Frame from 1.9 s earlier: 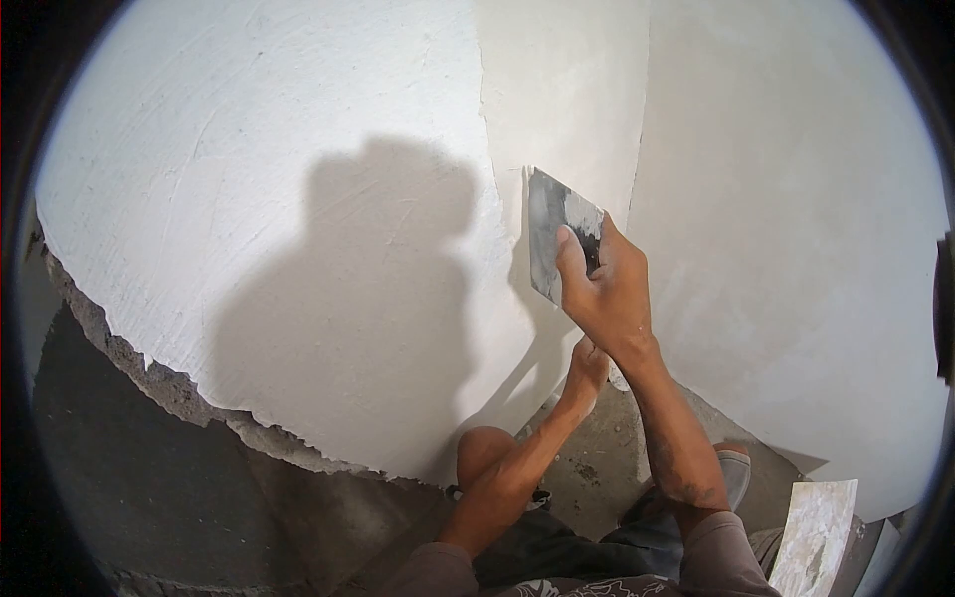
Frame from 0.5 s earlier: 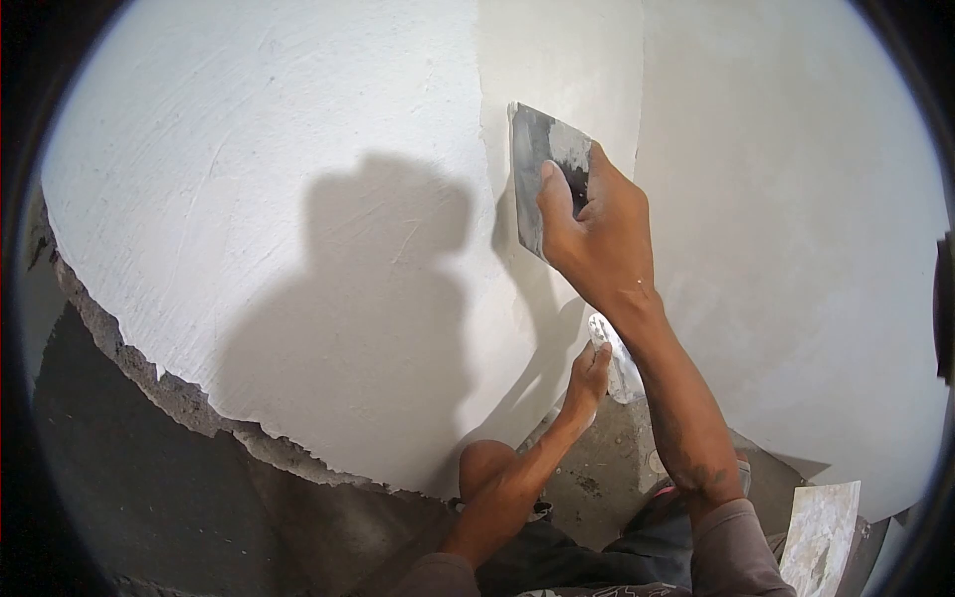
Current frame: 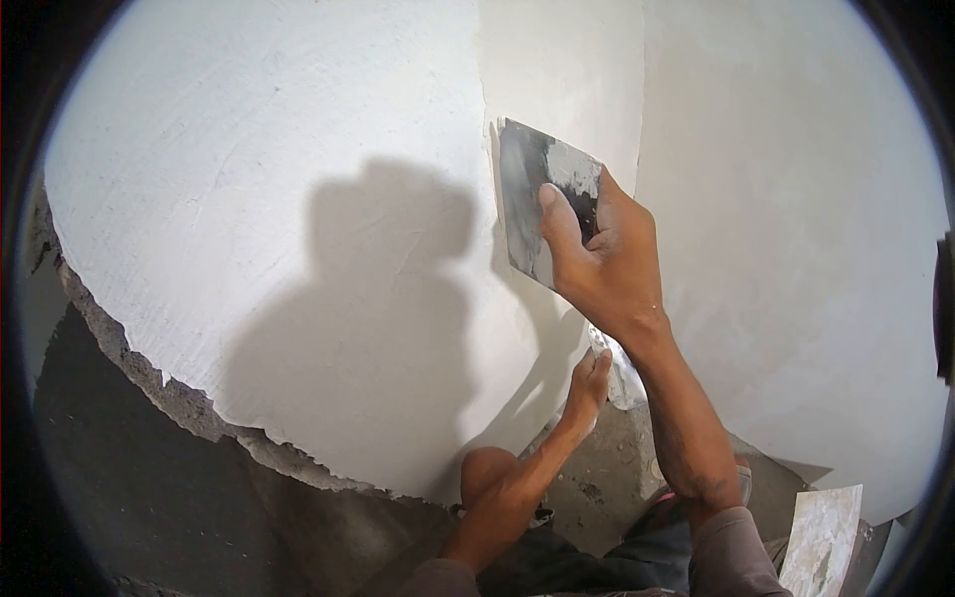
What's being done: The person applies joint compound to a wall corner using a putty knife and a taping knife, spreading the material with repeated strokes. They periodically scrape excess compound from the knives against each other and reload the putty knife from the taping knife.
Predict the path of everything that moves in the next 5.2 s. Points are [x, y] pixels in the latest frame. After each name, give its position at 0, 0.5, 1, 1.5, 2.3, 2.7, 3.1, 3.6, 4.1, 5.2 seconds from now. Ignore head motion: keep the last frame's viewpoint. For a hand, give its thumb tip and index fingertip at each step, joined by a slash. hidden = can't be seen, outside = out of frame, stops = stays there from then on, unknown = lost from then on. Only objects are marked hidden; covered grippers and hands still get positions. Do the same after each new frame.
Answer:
rectangular steel putty blade: [549, 203] [582, 164] [617, 304] [642, 443] [628, 426] [669, 449] [682, 374] [680, 373] [682, 371] [696, 94]
wide compound-covered taping knife: [618, 369] [626, 360] [619, 392] [617, 350] [635, 340] [626, 339] [628, 344] [629, 348] stops
left hand: [604, 350]/[606, 367] [605, 352]/[612, 347] [600, 349]/[603, 345] [586, 345]/[602, 342] [607, 336]/[622, 331] [602, 333]/[613, 329] [616, 336]/[625, 335] [614, 339]/[623, 343] stops
right hand: [551, 197]/[558, 196] [589, 134]/[588, 151] [632, 283]/[628, 279] [652, 471]/[647, 432] [631, 461]/[624, 421] [666, 467]/[664, 423] [693, 402]/[680, 367] [681, 402]/[668, 375] [685, 399]/[665, 373] [703, 89]/[695, 90]

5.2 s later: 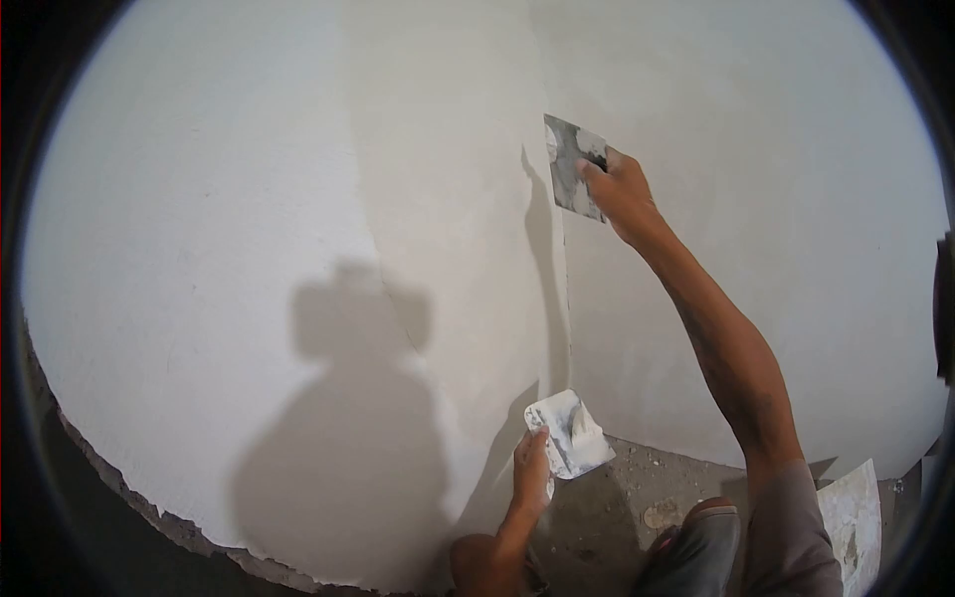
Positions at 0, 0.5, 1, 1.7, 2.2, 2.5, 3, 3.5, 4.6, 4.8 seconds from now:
rectangular steel putty blade: [576, 169] [555, 145] [477, 156] [551, 179] [525, 145] [441, 195] [546, 102] [492, 137] [500, 131] [462, 230]
right hand: [580, 162]/[576, 163] [557, 138]/[554, 141] [490, 187]/[485, 144] [549, 172]/[548, 169] [521, 136]/[522, 139] [476, 228]/[447, 182] [550, 107]/[549, 97] [508, 161]/[504, 131] [513, 157]/[508, 122] [500, 262]/[462, 213]

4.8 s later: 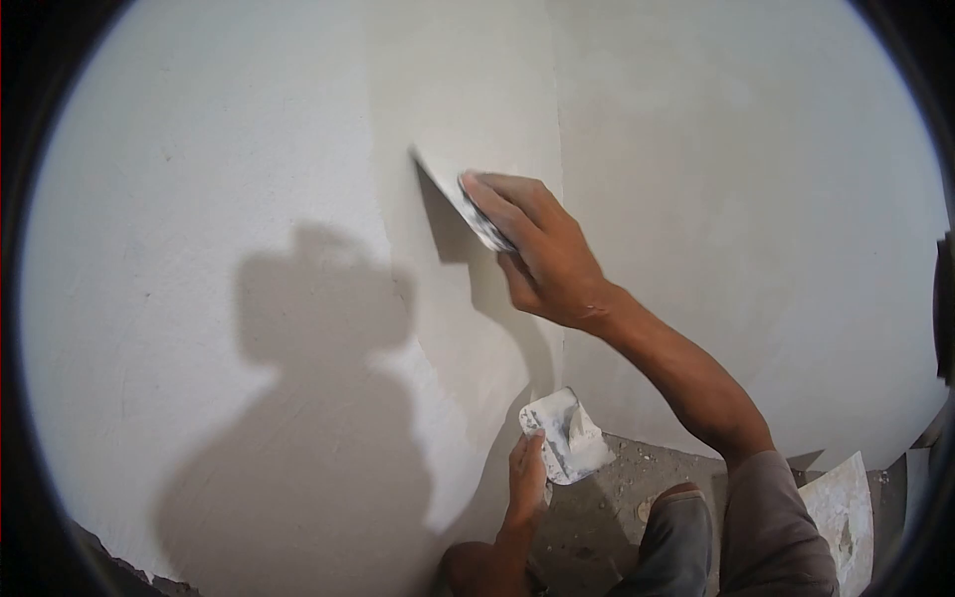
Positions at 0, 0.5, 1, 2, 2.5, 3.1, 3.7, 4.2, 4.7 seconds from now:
rectangular steel putty blade: [466, 206] [521, 91] [553, 143] [531, 173] [530, 138] [554, 273] [614, 435] [599, 443] [603, 451]
right hand: [505, 245]/[470, 184] [524, 102]/[530, 92] [560, 154]/[558, 149] [541, 213]/[540, 186] [536, 155]/[538, 138] [566, 308]/[552, 285] [653, 442]/[616, 427] [632, 459]/[599, 441] [652, 454]/[608, 447]

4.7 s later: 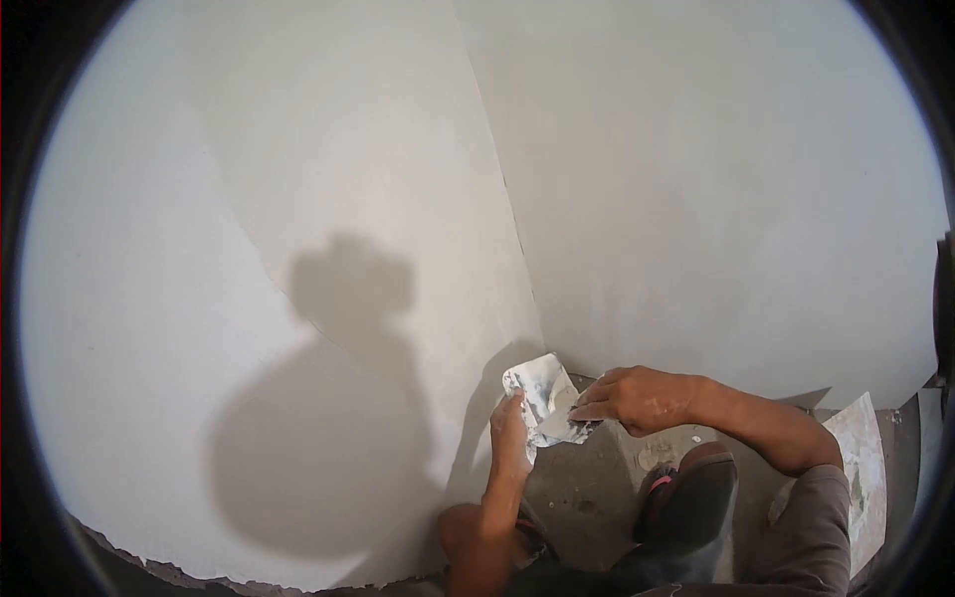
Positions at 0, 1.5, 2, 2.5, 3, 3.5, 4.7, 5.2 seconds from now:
rectangular steel putty blade: [571, 416] [526, 156] [532, 152] [528, 157] [519, 157] [472, 188] [523, 180] [441, 303]
right hand: [623, 417]/[576, 413] [527, 159]/[523, 156] [532, 151]/[530, 152] [530, 159]/[525, 152] [521, 161]/[516, 157] [479, 210]/[478, 183] [522, 182]/[517, 177] [474, 323]/[440, 292]

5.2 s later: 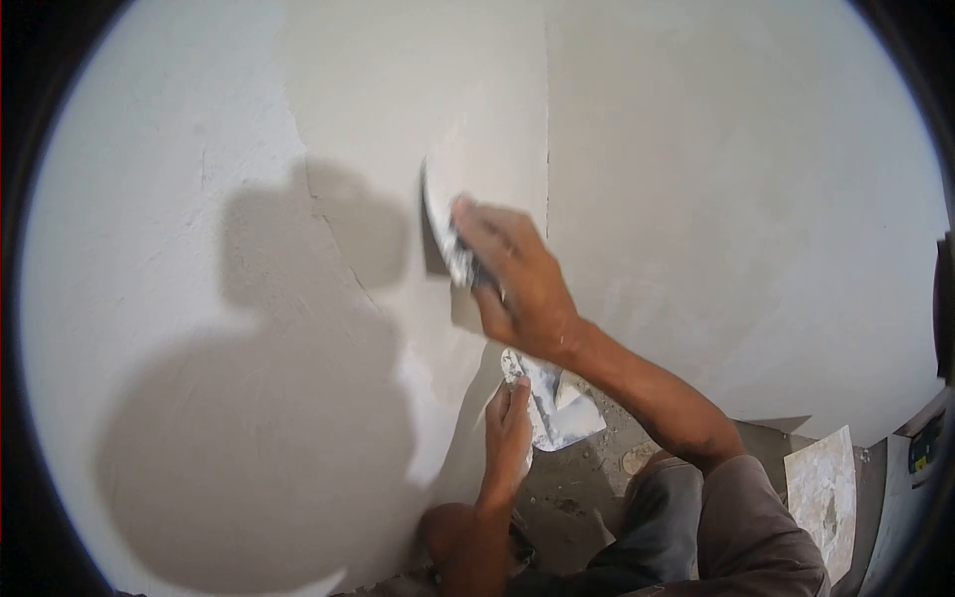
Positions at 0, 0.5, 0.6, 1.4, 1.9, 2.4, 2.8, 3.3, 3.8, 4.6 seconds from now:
rectangular steel putty blade: [454, 233] [576, 128] [566, 125] [562, 114] [415, 297] [552, 138] [552, 111] [391, 290] [554, 38] [543, 116]
right hand: [491, 272]/[460, 212] [580, 129]/[572, 125] [567, 123]/[558, 120] [562, 112]/[562, 108] [461, 332]/[423, 269] [559, 150]/[556, 140] [554, 111]/[545, 112] [452, 319]/[399, 258] [573, 75]/[562, 53] [545, 162]/[542, 135]

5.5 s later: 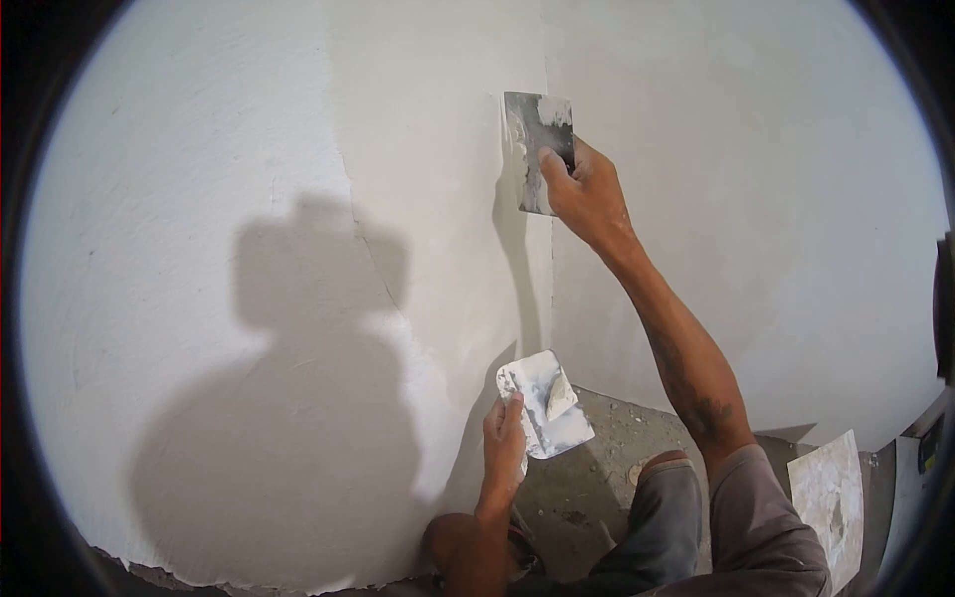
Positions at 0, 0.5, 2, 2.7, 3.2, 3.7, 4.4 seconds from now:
rectangular steel putty blade: [537, 152] [531, 153] [524, 145] [577, 490] [559, 494] [608, 473] [603, 420]
right hand: [550, 153]/[550, 171] [541, 150]/[542, 169] [539, 139]/[537, 158] [616, 513]/[585, 483] [585, 521]/[556, 486] [626, 491]/[616, 470] [641, 439]/[610, 410]

